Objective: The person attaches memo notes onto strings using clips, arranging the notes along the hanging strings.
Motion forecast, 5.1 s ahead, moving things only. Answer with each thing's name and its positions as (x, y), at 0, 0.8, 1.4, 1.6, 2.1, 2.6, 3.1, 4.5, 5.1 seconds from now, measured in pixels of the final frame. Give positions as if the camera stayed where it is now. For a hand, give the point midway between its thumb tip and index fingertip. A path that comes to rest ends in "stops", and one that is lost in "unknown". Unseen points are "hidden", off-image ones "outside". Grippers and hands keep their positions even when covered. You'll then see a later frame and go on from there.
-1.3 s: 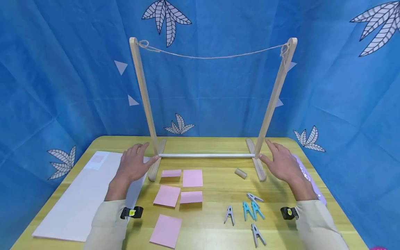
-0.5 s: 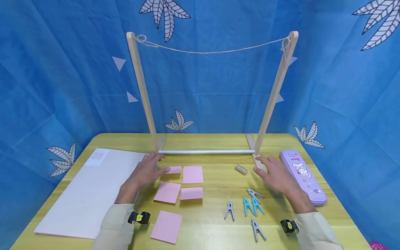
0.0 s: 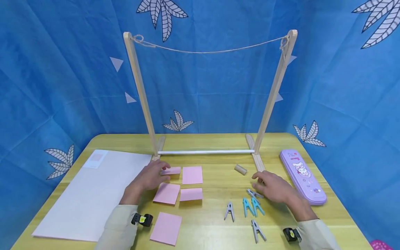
pink memo note: (171, 172) (171, 170) (172, 170) (172, 170) (172, 171) (171, 172) (172, 172) (176, 157) (180, 156)
gray clothespin: (253, 194) (253, 192) (253, 191) (253, 190) (254, 190) (254, 191) (254, 192) (257, 186) (250, 180)
left hand: (172, 172) (166, 171) (167, 172) (166, 172) (165, 170) (165, 176) (165, 173) (172, 155) (175, 148)
right hand: (253, 181) (255, 193) (255, 192) (256, 192) (256, 191) (257, 192) (257, 193) (258, 187) (250, 180)

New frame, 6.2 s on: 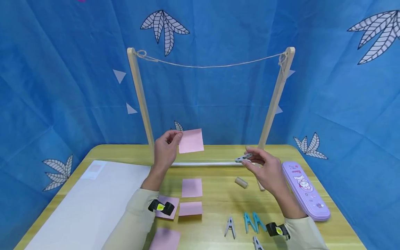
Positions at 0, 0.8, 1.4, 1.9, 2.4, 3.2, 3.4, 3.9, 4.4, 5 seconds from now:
pink memo note: (191, 141) (182, 123) (184, 112) (178, 99) (177, 92) (176, 83) (174, 82) (172, 81) stops
gray clothespin: (244, 158) (225, 118) (209, 93) (193, 76) (184, 64) (173, 64) (171, 65) stops
left hand: (183, 133) (174, 113) (176, 102) (169, 89) (167, 82) (166, 73) (164, 72) (162, 69) stops
right hand: (245, 155) (228, 115) (213, 90) (197, 72) (187, 59) (174, 58) (171, 59) (166, 55) (165, 56) (165, 58)

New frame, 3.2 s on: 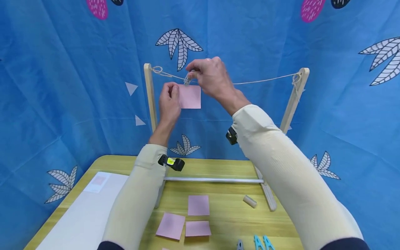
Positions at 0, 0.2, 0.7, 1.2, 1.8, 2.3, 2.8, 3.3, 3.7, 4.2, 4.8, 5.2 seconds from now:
left hand: (179, 86) (177, 85) (176, 83) (175, 83) (176, 82) (176, 82) (176, 83) (173, 88) (178, 104) (187, 127) (189, 145) (190, 154)
right hand: (190, 73) (186, 73) (182, 70) (180, 70) (180, 72) (179, 69) (180, 72) (181, 67) (192, 76) (204, 105) (215, 136) (224, 150)

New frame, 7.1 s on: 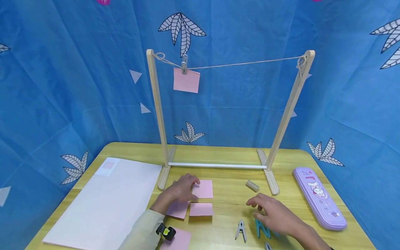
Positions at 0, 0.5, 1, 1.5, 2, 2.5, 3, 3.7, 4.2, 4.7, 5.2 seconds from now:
pink memo note: (202, 189) (202, 189) (202, 189) (202, 189) (202, 189) (202, 187) (202, 184) (203, 165) (211, 149) (214, 126) (216, 108)
turquoise clothespin: (269, 224) (269, 224) (269, 224) (269, 224) (269, 224) (270, 220) (269, 220) (272, 214) (266, 185) (255, 176) (248, 171)
left hand: (200, 192) (200, 191) (200, 189) (199, 187) (198, 184) (197, 184) (198, 177) (200, 163) (202, 144) (205, 118) (205, 101)
right hand: (250, 209) (263, 221) (264, 221) (263, 220) (263, 220) (264, 219) (266, 220) (272, 215) (267, 183) (257, 174) (252, 168)

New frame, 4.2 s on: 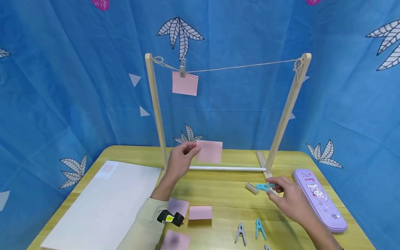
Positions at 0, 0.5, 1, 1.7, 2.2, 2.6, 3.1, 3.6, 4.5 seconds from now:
pink memo note: (209, 151) (212, 128) (214, 110) (216, 93) (216, 88) (214, 87) (212, 85) (209, 85) (207, 85)
turquoise clothespin: (265, 187) (254, 178) (247, 172) (236, 127) (227, 89) (219, 71) (211, 69) (209, 71) (206, 71)
left hand: (201, 146) (203, 121) (204, 104) (206, 89) (205, 84) (202, 82) (202, 81) (199, 81) (198, 82)
right hand: (266, 185) (256, 176) (251, 170) (240, 127) (230, 87) (223, 68) (214, 62) (211, 62) (207, 63)

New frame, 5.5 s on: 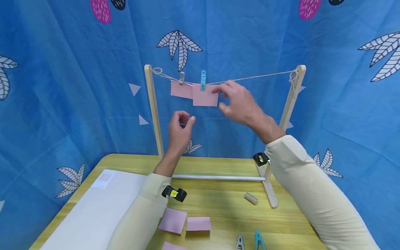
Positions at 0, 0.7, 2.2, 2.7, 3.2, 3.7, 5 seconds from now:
pink memo note: (173, 221) (173, 221) (173, 221) (175, 219) (174, 220) (175, 210) (215, 146)
turquoise clothespin: (259, 240) (259, 240) (259, 240) (259, 240) (258, 238) (254, 228) (253, 192)
left hand: (193, 116) (197, 143) (174, 210) (172, 217) (169, 214) (172, 199) (206, 140)
right hand: (218, 98) (226, 143) (250, 229) (253, 236) (251, 238) (255, 231) (253, 188)

